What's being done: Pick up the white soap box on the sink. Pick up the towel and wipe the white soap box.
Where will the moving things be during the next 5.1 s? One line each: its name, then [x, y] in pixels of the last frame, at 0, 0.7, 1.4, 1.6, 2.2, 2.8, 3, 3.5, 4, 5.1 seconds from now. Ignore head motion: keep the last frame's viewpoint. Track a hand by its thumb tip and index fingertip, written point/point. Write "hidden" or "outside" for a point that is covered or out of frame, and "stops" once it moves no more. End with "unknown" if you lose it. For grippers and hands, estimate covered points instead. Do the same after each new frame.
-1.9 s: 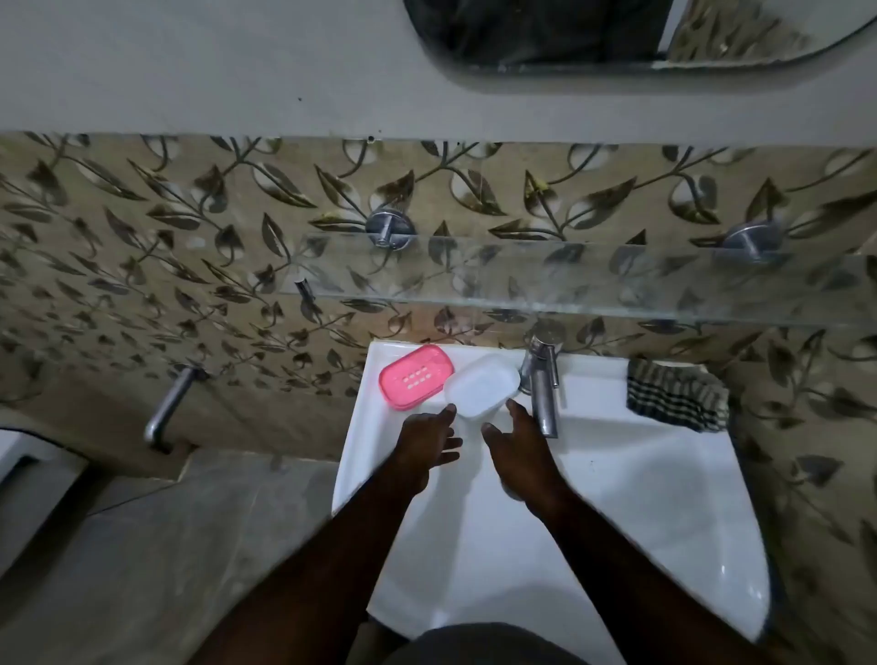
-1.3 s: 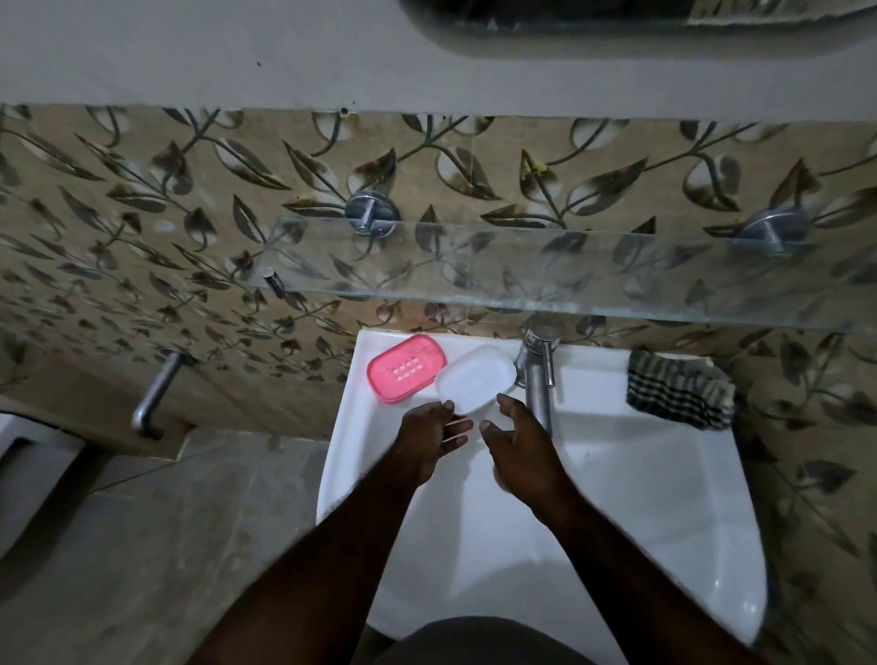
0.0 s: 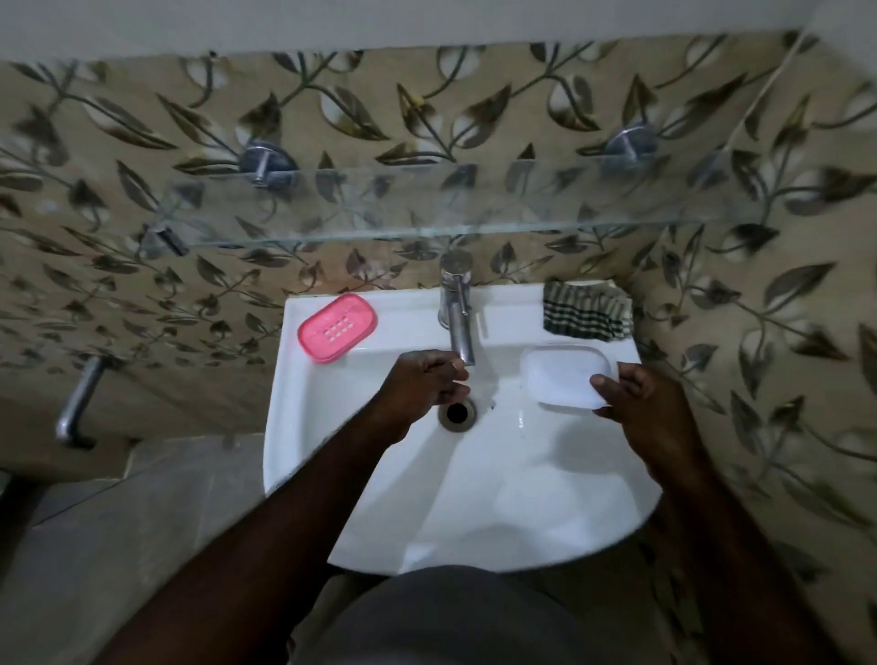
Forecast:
white soap box: [567, 376] [577, 339] [473, 342] [466, 331] [473, 318] [475, 325] [477, 339] [476, 329] [473, 293] [422, 324]
left hand: [460, 364]/[466, 365] [400, 380]/[405, 384] [420, 357]/[423, 321] [412, 346]/[418, 317] [410, 355]/[417, 314] [409, 361]/[424, 319] [393, 357]/[405, 322] [396, 327]/[406, 316] [379, 310]/[383, 325] [392, 303]/[437, 299]
right hand: [594, 379]/[593, 372] [578, 371]/[604, 349] [492, 379]/[510, 345] [486, 367]/[503, 334] [503, 346]/[510, 312] [500, 333]/[505, 321] [488, 359]/[498, 327] [505, 337]/[504, 327] [493, 306]/[498, 290] [546, 332]/[566, 322]

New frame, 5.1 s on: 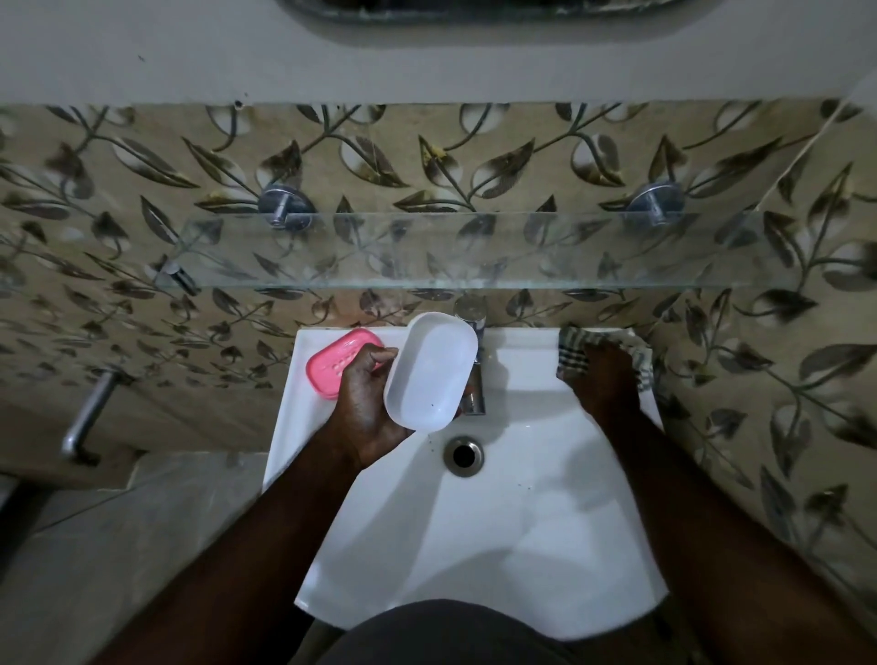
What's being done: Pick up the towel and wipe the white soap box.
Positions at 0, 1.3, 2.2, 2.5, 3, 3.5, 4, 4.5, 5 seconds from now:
white soap box: [432, 372] [379, 441] [337, 412] [347, 421] [332, 360] [354, 365] [345, 382] [332, 342] [339, 347]
checkered towel: [600, 354] [416, 458] [324, 433] [332, 410] [304, 419] [340, 427] [345, 380] [308, 390] [316, 429]
left hand: [402, 351]/[449, 349] [363, 388]/[405, 394] [329, 361]/[374, 367] [332, 360]/[379, 364] [313, 330]/[354, 340] [346, 335]/[377, 338] [337, 333]/[380, 340] [311, 310]/[360, 326] [305, 307]/[353, 318]
right hand: [560, 378]/[582, 368] [413, 433]/[399, 423] [333, 410]/[313, 423] [340, 365]/[329, 385] [307, 405]/[292, 410] [339, 407]/[327, 423] [346, 353]/[333, 353] [313, 383]/[301, 382] [320, 416]/[312, 431]

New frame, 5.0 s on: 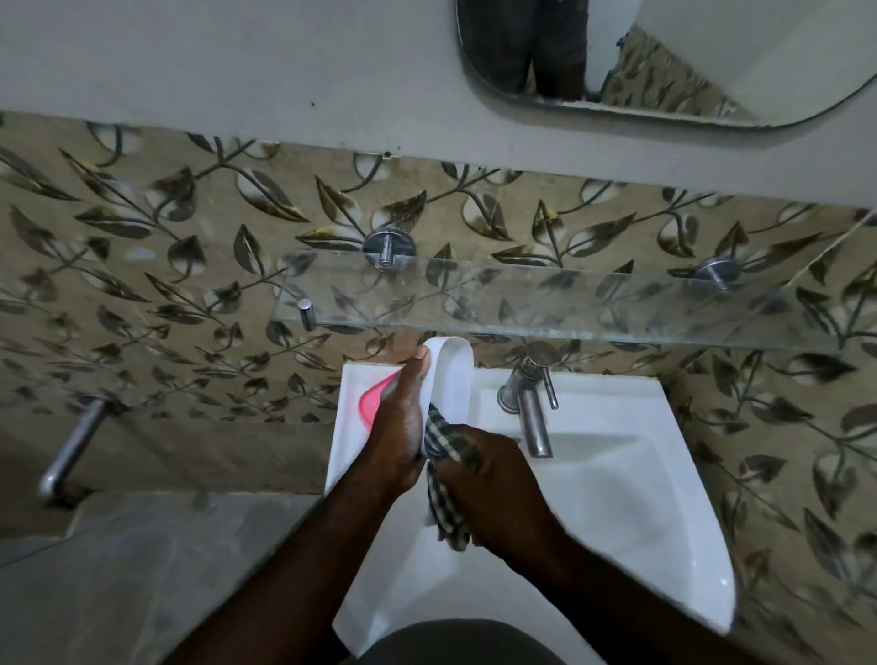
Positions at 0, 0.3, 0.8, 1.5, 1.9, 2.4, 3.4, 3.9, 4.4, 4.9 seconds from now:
white soap box: [445, 388] [458, 409] [450, 391] [455, 404] [438, 413] [441, 405] [443, 404] [450, 407] [444, 405] [438, 402]
checkered towel: [448, 473] [462, 494] [455, 474] [458, 488] [447, 464] [447, 458] [440, 442] [455, 444] [442, 463] [438, 464]
left hand: [427, 348]/[448, 359] [443, 368]/[465, 374] [433, 347]/[450, 357] [438, 362]/[457, 375] [437, 365]/[450, 377] [434, 351]/[447, 364] [440, 377]/[458, 368] [445, 387]/[465, 377] [445, 385]/[457, 382] [441, 389]/[451, 391]
right hand: [442, 459]/[435, 475] [451, 456]/[448, 476] [444, 450]/[441, 477] [448, 451]/[451, 476] [426, 484]/[433, 465] [438, 471]/[432, 445] [445, 470]/[427, 431] [459, 464]/[447, 443] [433, 462]/[434, 448] [420, 472]/[419, 446]

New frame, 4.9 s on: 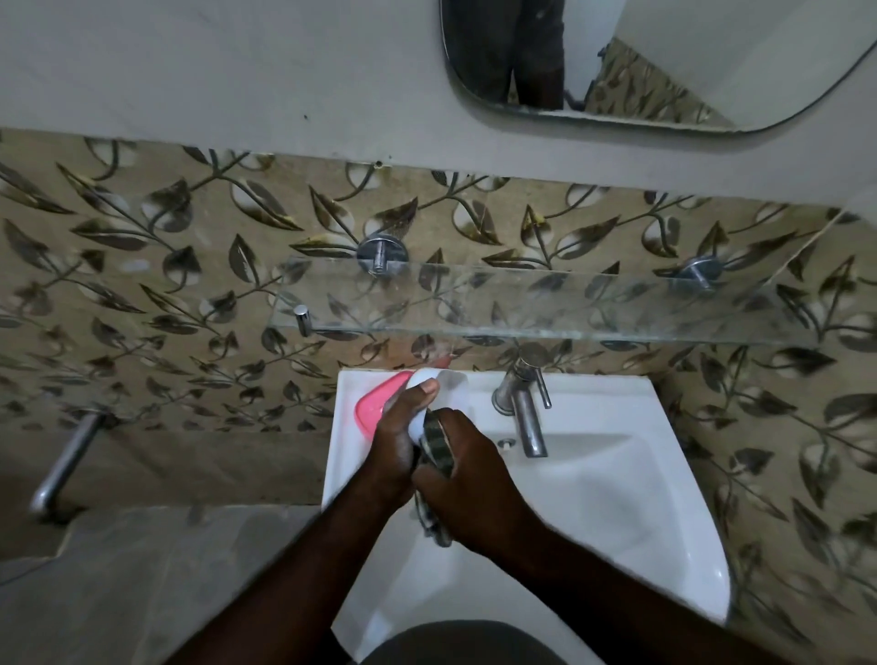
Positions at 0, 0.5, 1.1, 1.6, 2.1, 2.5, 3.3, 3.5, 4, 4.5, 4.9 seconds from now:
white soap box: [433, 403] [431, 402] [429, 399] [438, 405] [446, 417] [445, 405] [413, 410] [415, 411] [437, 402] [452, 420] [443, 399]
checkered towel: [434, 463] [434, 443] [427, 453] [435, 460] [445, 466] [441, 462] [547, 433] [542, 459] [432, 429] [440, 384] [455, 380]
left hand: [436, 390]/[446, 393] [423, 375]/[442, 371] [410, 374]/[449, 393] [419, 369]/[445, 377] [437, 372]/[459, 390] [437, 371]/[458, 384] [390, 373]/[431, 372] [389, 362]/[436, 372] [414, 372]/[468, 396] [431, 361]/[470, 368] [435, 348]/[467, 365]
right hand: [418, 472]/[416, 447] [438, 471]/[420, 432] [418, 472]/[412, 449] [436, 487]/[424, 460] [453, 488]/[436, 462] [446, 484]/[429, 459] [540, 427]/[541, 427] [531, 443]/[541, 439] [430, 443]/[418, 429] [456, 387]/[443, 378] [447, 374]/[438, 371]

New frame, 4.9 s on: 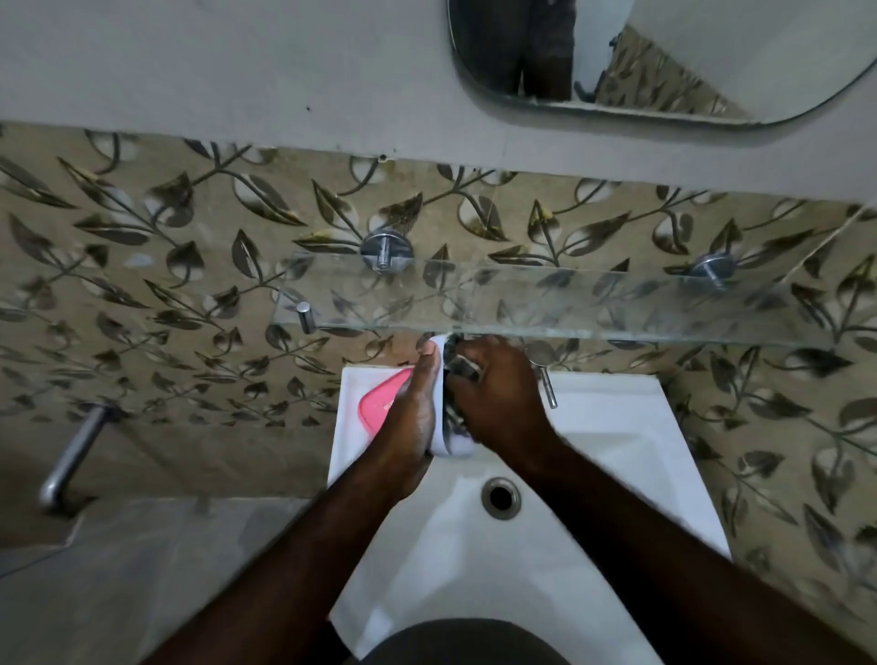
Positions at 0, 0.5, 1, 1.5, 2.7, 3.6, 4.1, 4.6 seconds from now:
white soap box: [447, 399] [438, 406] [435, 419] [451, 427] [460, 470] [460, 425] [477, 459] [477, 488]
checkered towel: [459, 380] [439, 358] [447, 422] [461, 444] [461, 427] [475, 494] [535, 492] [535, 491]
left hand: [440, 347]/[472, 365] [417, 352]/[448, 365] [425, 362]/[459, 380] [448, 371]/[459, 366] [445, 401]/[468, 413] [444, 383]/[466, 384] [499, 419]/[480, 406] [507, 497]/[491, 444]
right hand: [451, 374]/[442, 371] [450, 394]/[447, 380] [444, 431]/[418, 393] [451, 435]/[443, 419] [475, 430]/[459, 423] [465, 478]/[446, 456] [503, 464]/[499, 449] [513, 479]/[514, 462]

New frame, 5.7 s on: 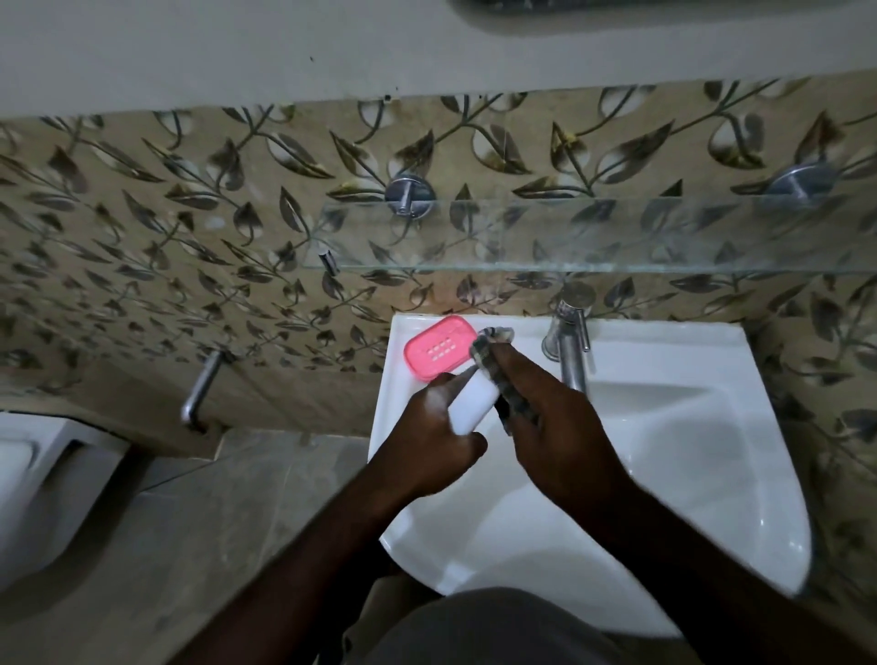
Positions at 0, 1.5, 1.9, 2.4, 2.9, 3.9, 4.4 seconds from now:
white soap box: [474, 398] [470, 396] [474, 391] [474, 385] [473, 379] [486, 368] [487, 356]
checkered towel: [500, 373] [481, 366] [492, 365] [473, 369] [527, 424] [549, 363] [514, 337]
left hand: [472, 438]/[497, 383] [469, 428]/[490, 366] [473, 423]/[491, 346] [483, 400]/[506, 359] [506, 402]/[494, 354] [495, 407]/[502, 373] [481, 391]/[496, 390]
right hand: [521, 403]/[482, 347] [516, 397]/[481, 337] [516, 397]/[486, 337] [506, 407]/[464, 356] [510, 392]/[496, 363] [538, 336]/[523, 314] [540, 376]/[504, 307]

